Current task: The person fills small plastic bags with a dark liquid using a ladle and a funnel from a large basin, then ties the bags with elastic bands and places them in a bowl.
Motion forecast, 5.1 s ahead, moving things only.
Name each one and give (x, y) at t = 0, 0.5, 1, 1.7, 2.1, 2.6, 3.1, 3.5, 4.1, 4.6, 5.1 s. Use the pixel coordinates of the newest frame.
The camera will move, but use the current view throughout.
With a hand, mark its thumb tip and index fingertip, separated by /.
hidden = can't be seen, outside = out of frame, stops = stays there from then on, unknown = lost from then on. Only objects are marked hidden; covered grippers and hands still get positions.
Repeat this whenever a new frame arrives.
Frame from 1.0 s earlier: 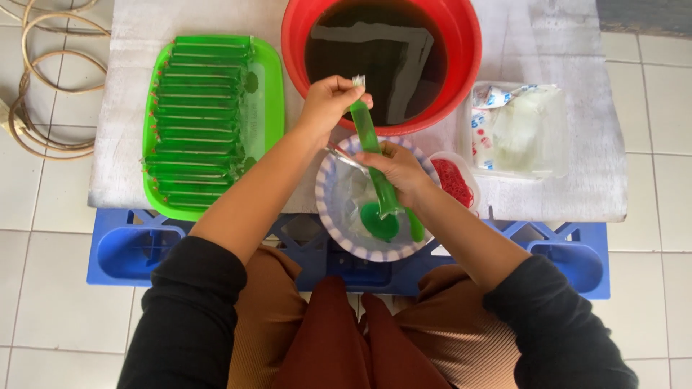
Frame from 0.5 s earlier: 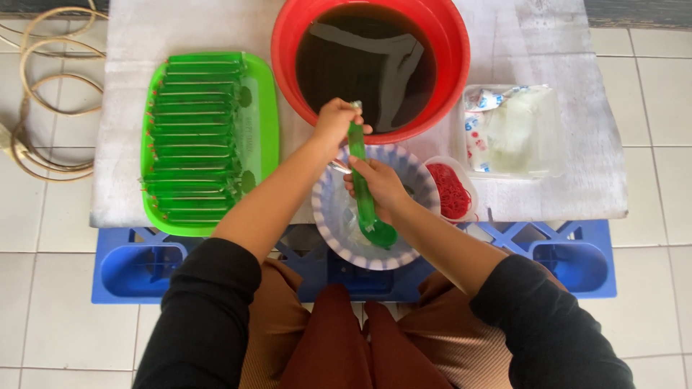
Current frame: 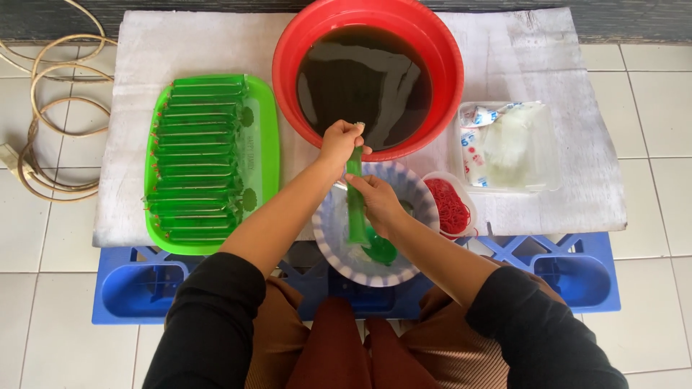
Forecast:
plastic tube bag of green liquid: (355, 192) (367, 191) (367, 196) (359, 184) (370, 191) (372, 186) (368, 183) (385, 217) (405, 190) (373, 178) (365, 192)
left hand: (360, 127)/(358, 131) (366, 126)/(362, 130) (369, 131)/(364, 135) (376, 120)/(372, 126) (379, 127)/(375, 134) (381, 128)/(376, 132) (374, 152)/(380, 142) (381, 192)/(393, 184) (396, 152)/(395, 156) (372, 141)/(375, 143) (373, 144)/(374, 147)
right hand: (352, 178)/(355, 187) (346, 176)/(360, 183) (343, 170)/(355, 175) (372, 147)/(352, 160) (344, 164)/(357, 156) (372, 144)/(370, 139) (373, 148)/(368, 147) (381, 187)/(369, 186) (440, 171)/(436, 171) (452, 205)/(449, 209) (462, 201)/(468, 204)

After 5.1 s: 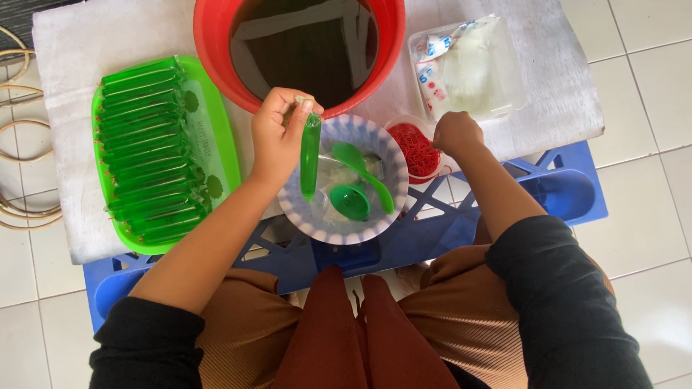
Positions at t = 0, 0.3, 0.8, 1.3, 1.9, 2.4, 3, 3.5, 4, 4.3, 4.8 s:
plastic tube bag of green liquid: (310, 152) (309, 155) (313, 156) (311, 156) (321, 151) (293, 173) (264, 129) (342, 178) (302, 157) (376, 60) (332, 61)
red elastic band: hidden hidden hidden (426, 141) (385, 111) (311, 121) (280, 128) (311, 137) (326, 89) (317, 107) (314, 102)
left hand: (305, 98)/(309, 102) (305, 101)/(309, 106) (312, 103)/(315, 110) (313, 102)/(316, 109) (326, 107)/(328, 113) (308, 127)/(309, 125) (263, 96)/(263, 95) (280, 150)/(283, 142) (307, 92)/(306, 88) (318, 83)/(318, 76) (306, 82)/(306, 72)
right hand: (433, 143)/(440, 145) (429, 149)/(432, 145) (435, 145)/(432, 141) (431, 141)/(435, 142) (386, 100)/(389, 107) (309, 108)/(314, 121) (297, 131)/(296, 153) (299, 141)/(306, 140) (344, 81)/(349, 90) (299, 140)/(297, 150) (297, 142)/(294, 164)

